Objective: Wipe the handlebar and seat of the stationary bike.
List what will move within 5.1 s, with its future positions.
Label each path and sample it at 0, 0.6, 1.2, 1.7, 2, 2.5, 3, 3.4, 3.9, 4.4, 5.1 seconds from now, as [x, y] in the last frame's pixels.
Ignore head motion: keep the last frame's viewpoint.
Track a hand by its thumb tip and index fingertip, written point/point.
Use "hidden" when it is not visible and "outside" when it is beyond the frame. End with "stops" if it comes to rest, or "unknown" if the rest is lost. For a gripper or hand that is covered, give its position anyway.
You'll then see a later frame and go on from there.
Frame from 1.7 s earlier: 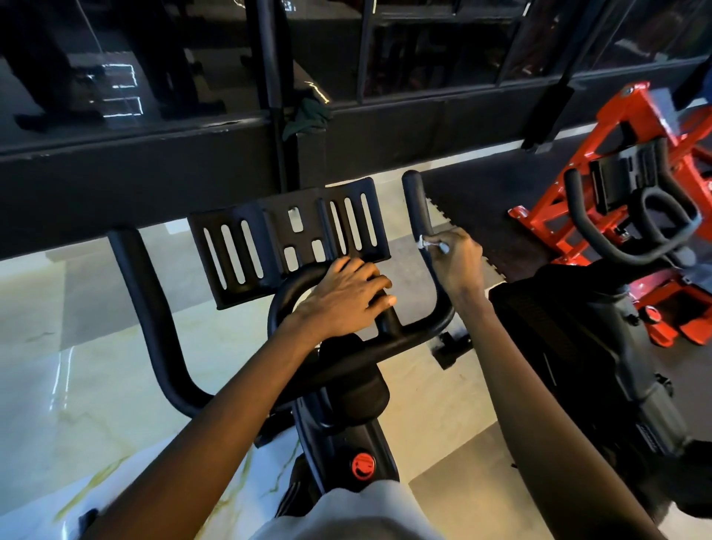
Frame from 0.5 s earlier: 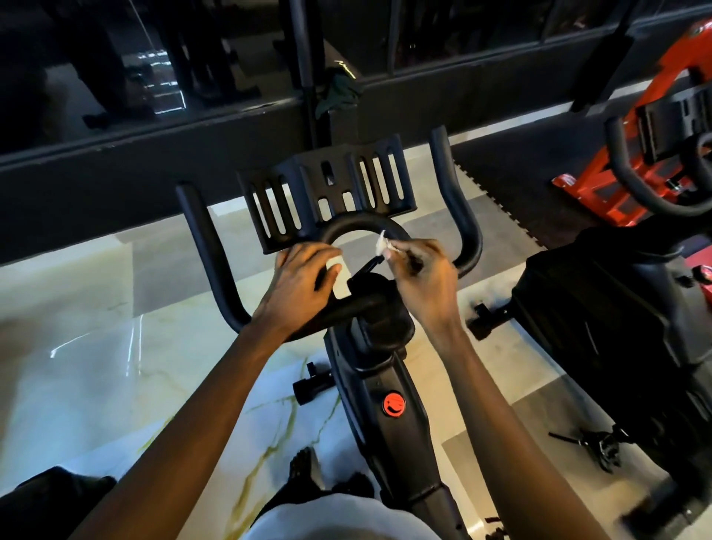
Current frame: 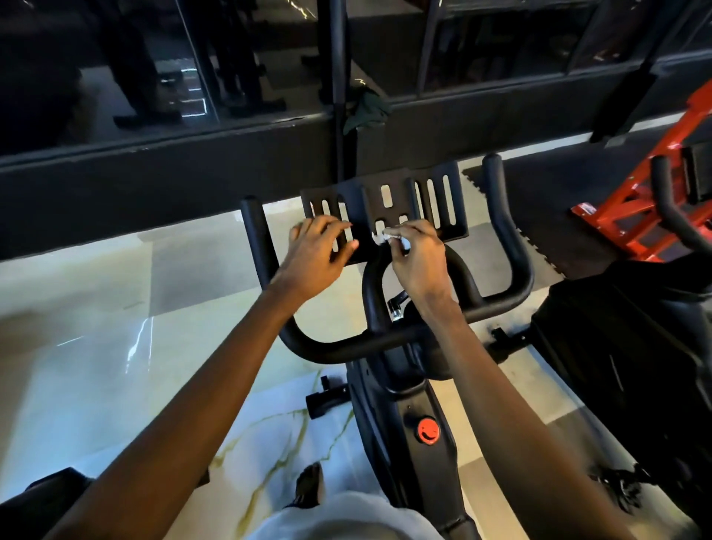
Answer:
small crumpled white wipe: [393, 236] [409, 237] [435, 301] [418, 300] [409, 306] [441, 307] [427, 361] [447, 346] [442, 359] [368, 233] [331, 260]
left hand: [352, 245]/[348, 227] [372, 265]/[373, 249] [400, 327]/[396, 319] [404, 335]/[367, 285] [407, 341]/[367, 283] [408, 340]/[367, 283] [403, 343]/[365, 287] [406, 343]/[366, 287] [403, 340]/[366, 287] [290, 219]/[288, 207] [307, 199]/[311, 182]
right hand: [400, 243]/[391, 233] [407, 249]/[411, 242] [443, 303]/[432, 297] [421, 297]/[417, 297] [416, 303]/[412, 303] [451, 311]/[444, 304] [426, 364]/[421, 357] [458, 355]/[455, 347] [448, 361]/[441, 348] [377, 240]/[377, 235] [332, 266]/[324, 259]

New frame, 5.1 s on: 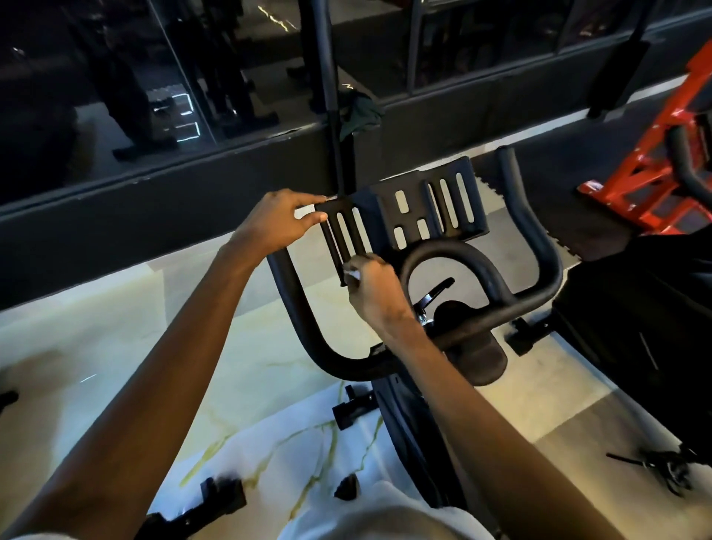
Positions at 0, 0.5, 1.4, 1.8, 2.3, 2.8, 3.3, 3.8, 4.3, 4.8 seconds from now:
small crumpled white wipe: [353, 273] [362, 291] [339, 253] [342, 257] [334, 226] [329, 224] [336, 217] [346, 220] [349, 200] [353, 214]
left hand: [323, 214]/[324, 196] [322, 212]/[322, 192] [312, 209]/[317, 189] [311, 209]/[315, 192] [311, 208]/[314, 193] [313, 207]/[314, 196] [320, 200]/[328, 194] stops
right hand: [355, 279]/[345, 273] [357, 289]/[359, 284] [335, 255]/[339, 241] [344, 262]/[339, 253] [343, 242]/[332, 232] [337, 236]/[328, 225] [350, 238]/[338, 224] [363, 236]/[348, 221] [366, 217]/[349, 201] [372, 226]/[354, 212]

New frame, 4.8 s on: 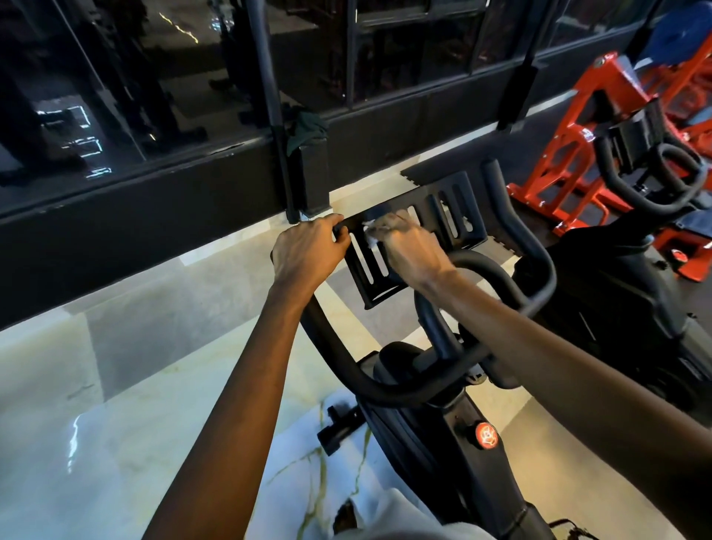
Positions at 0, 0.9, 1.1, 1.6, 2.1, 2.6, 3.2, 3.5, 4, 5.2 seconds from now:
small crumpled white wipe: [372, 234] [382, 287] [397, 238] [404, 219] [400, 207] [407, 210] [416, 248] [410, 214] [399, 205] [429, 249]
left hand: [342, 222]/[339, 210] [343, 223]/[339, 211] [348, 227]/[343, 215] [382, 226]/[367, 201] [378, 227]/[366, 201] [356, 249]/[350, 216] [368, 252]/[353, 212] [372, 235]/[356, 211] [363, 239]/[351, 214] [387, 215]/[370, 194]
right hand: [393, 244]/[371, 231] [375, 294]/[370, 288] [404, 243]/[401, 230] [408, 225]/[402, 213] [409, 220]/[399, 210] [416, 217]/[408, 207] [423, 251]/[416, 246] [414, 219]/[406, 209] [404, 216]/[395, 209] [426, 256]/[418, 252]

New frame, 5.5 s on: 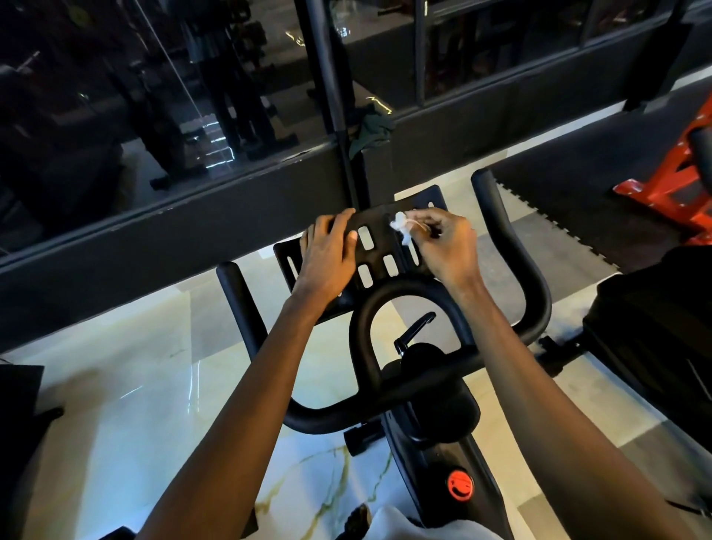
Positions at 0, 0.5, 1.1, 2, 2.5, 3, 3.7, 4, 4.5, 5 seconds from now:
small crumpled white wipe: [402, 226] [401, 231] [412, 264] [399, 209] [411, 249] [409, 230] [406, 207] [412, 205] [426, 220] [435, 264]
left hand: [351, 233]/[350, 209] [364, 227]/[364, 203] [380, 228]/[367, 207] [381, 227]/[368, 205] [381, 227]/[367, 206] [379, 229]/[366, 206] [378, 228]/[365, 204] [377, 229]/[365, 202] [381, 229]/[370, 198] [382, 228]/[371, 200]
right hand: [407, 226]/[403, 216] [405, 235]/[399, 227] [414, 264]/[409, 259] [407, 211]/[398, 206] [418, 253]/[414, 249] [439, 262]/[431, 260] [428, 216]/[407, 211] [426, 215]/[415, 212] [446, 217]/[427, 212] [442, 262]/[430, 264]

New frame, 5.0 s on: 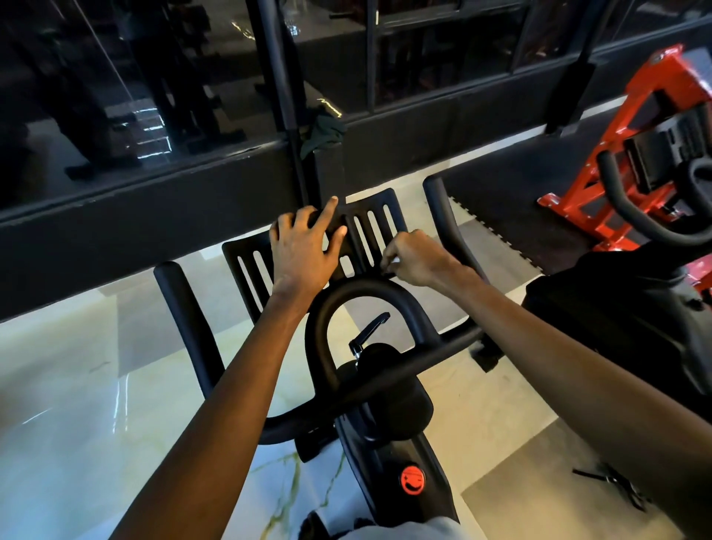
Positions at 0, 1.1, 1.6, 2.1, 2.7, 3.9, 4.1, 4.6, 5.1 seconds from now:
small crumpled white wipe: [389, 265] [405, 243] [415, 262] [494, 348] outside outside outside outside outside
left hand: [338, 229]/[327, 199] [339, 229]/[328, 200] [338, 232]/[329, 203] [344, 246]/[338, 217] [502, 440]/[501, 403] outside outside outside outside
right hand: [396, 263]/[385, 265] [412, 245]/[405, 235] [421, 272]/[408, 259] [484, 357]/[481, 347] outside outside outside outside outside

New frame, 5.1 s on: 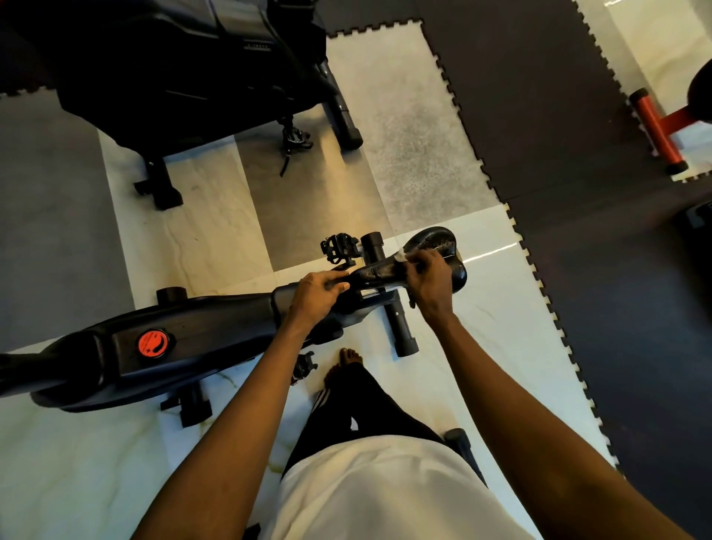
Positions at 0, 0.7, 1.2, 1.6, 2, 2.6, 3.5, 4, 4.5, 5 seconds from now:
small crumpled white wipe: [402, 258] [350, 281] [386, 284] [378, 263] [398, 272] [448, 283] [453, 278] [460, 265] [452, 260] [462, 262]
left hand: [347, 284]/[346, 272] [313, 268]/[322, 267] [345, 276]/[352, 270] [360, 281]/[360, 267] [372, 281]/[374, 261] [399, 277]/[384, 256] [399, 278]/[388, 256] [396, 279]/[389, 255] [405, 280]/[387, 259] [421, 282]/[385, 258]
right hand: [408, 261]/[409, 258] [356, 296]/[352, 284] [379, 290]/[383, 288] [381, 266]/[383, 261] [397, 282]/[398, 280] [448, 287]/[448, 289] [456, 286]/[457, 282] [462, 275]/[458, 270] [456, 274]/[448, 266] [468, 267]/[465, 264]

